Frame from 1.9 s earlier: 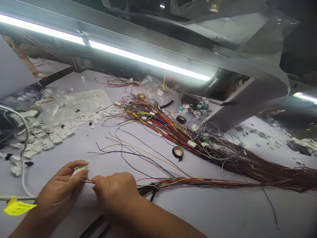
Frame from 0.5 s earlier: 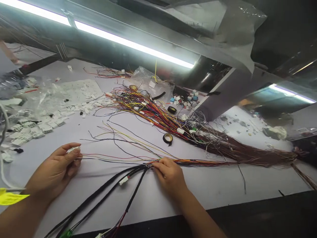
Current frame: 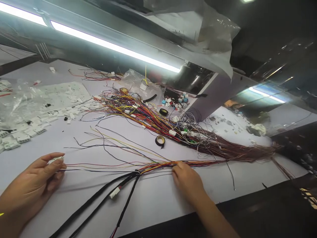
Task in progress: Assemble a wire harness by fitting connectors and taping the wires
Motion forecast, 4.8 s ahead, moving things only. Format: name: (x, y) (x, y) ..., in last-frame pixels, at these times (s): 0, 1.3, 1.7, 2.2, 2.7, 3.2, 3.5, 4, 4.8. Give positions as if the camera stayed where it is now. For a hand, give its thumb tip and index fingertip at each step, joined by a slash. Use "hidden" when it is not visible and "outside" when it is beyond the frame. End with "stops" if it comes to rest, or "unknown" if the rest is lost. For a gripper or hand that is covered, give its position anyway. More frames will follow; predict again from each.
wire harness with black taped branches: (139, 172) (126, 174) (130, 173) (131, 172) (132, 172) (133, 172) (135, 173) (134, 168) (135, 167)
right hand: (175, 172)/(173, 175) (80, 163)/(78, 165) (79, 164)/(78, 170) (77, 168)/(75, 172) (77, 168)/(75, 174) (111, 141)/(112, 141) (122, 137)/(122, 139) (103, 162)/(100, 165) (103, 163)/(101, 168)

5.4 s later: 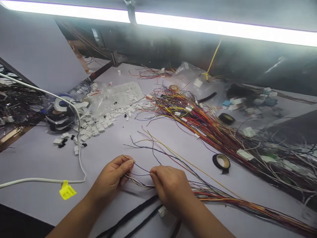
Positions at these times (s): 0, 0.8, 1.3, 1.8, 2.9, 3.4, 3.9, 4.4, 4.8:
wire harness with black taped branches: (194, 195) (189, 192) (194, 197) (190, 201) (187, 206) (187, 205) stops
large white connector: hidden hidden (122, 161) (120, 173) (127, 164) (128, 165) stops
right hand: (153, 174)/(152, 179) (246, 208)/(242, 206) (242, 209)/(239, 211) (163, 167)/(165, 170) (137, 170)/(134, 172) (138, 169)/(136, 174) (137, 170)/(133, 174) (138, 172)/(136, 175) (139, 169)/(136, 170)

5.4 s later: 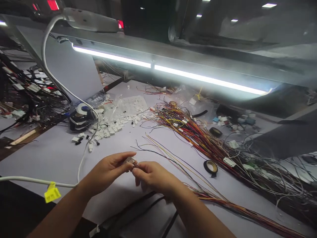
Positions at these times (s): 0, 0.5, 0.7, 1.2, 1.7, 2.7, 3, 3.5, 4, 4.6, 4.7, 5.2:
wire harness with black taped branches: (184, 189) (185, 202) (194, 202) (190, 196) (187, 199) (193, 194) (189, 193) (187, 188) (187, 190) (188, 191) (189, 189) (196, 188)
large white connector: (131, 161) (133, 154) (131, 156) (132, 151) (135, 154) (133, 149) (132, 151) (130, 147) (132, 146) (145, 137) (144, 131) (143, 131)
black tape roll: (211, 167) (211, 167) (211, 167) (213, 165) (152, 159) (159, 166) (153, 156) (143, 165) (158, 175) (172, 163) (163, 168) (172, 169)
left hand: (131, 164)/(136, 154) (136, 164)/(140, 152) (144, 164)/(145, 166) (144, 158)/(144, 160) (144, 171)/(147, 159) (141, 151)/(145, 153) (140, 154)/(144, 154) (138, 150)/(139, 149) (142, 148)/(143, 147) (165, 154)/(170, 153) (167, 151)/(168, 150) (166, 151)/(170, 153)
right hand: (135, 168)/(133, 171) (144, 168)/(145, 176) (144, 167)/(145, 176) (221, 170)/(213, 168) (155, 167)/(151, 166) (152, 170)/(148, 154) (149, 156)/(142, 152) (153, 166)/(146, 162) (163, 174)/(156, 162) (172, 163)/(170, 158) (177, 165)/(176, 154) (180, 168)/(179, 151)

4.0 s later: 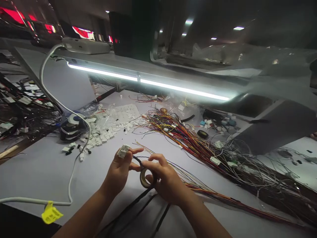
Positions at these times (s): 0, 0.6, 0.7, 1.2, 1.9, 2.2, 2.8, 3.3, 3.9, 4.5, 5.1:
wire harness with black taped branches: (173, 187) (176, 190) (177, 188) (182, 186) (179, 186) (179, 188) (180, 184) (176, 184) (175, 189) (169, 187) (167, 182)
large white connector: (123, 151) (134, 142) (133, 137) (131, 136) (127, 146) (131, 145) (118, 161) (117, 196) stops
black tape roll: (148, 177) (162, 166) (153, 171) (162, 172) (168, 167) (176, 165) (190, 162) (200, 160) stops
left hand: (131, 152)/(133, 151) (154, 156)/(159, 155) (155, 154)/(157, 154) (153, 153)/(158, 155) (166, 166)/(163, 172) (162, 165)/(160, 176) (154, 166)/(151, 168) (143, 189)/(147, 178) (135, 201)/(136, 206) (101, 149)/(104, 144) (117, 141)/(119, 139)
right hand: (152, 176)/(145, 164) (161, 166)/(160, 161) (166, 166)/(165, 156) (169, 169)/(167, 154) (172, 172)/(168, 161) (165, 169)/(163, 172) (175, 175)/(165, 170) (191, 174)/(184, 163) (183, 169)/(176, 161) (148, 156)/(149, 158) (133, 143)/(134, 143)

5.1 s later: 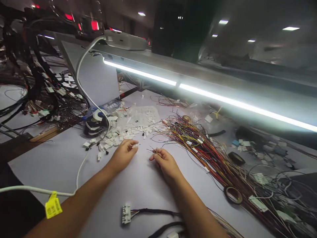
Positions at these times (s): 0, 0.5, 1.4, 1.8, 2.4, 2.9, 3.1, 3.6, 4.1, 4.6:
wire harness with black taped branches: (193, 219) (194, 208) stops
small white connector: (134, 146) (151, 152) (155, 151) (153, 151) (154, 152) (154, 152) (154, 153) (155, 154) (155, 155) (154, 151)
left hand: (137, 147)/(139, 143) (153, 147)/(154, 152) (152, 151)/(153, 147) (154, 154)/(155, 146) (155, 154)/(156, 148) (155, 155)/(155, 149) (156, 155)/(156, 149) (156, 155)/(156, 151) (155, 152)/(157, 153) (152, 153)/(153, 147)
right hand: (154, 153)/(153, 152) (154, 159)/(154, 149) (161, 151)/(159, 153) (160, 152)/(159, 155) (161, 153)/(159, 155) (160, 153)/(158, 154) (159, 153)/(157, 156) (159, 154)/(157, 155) (157, 158)/(158, 157) (161, 154)/(160, 156)

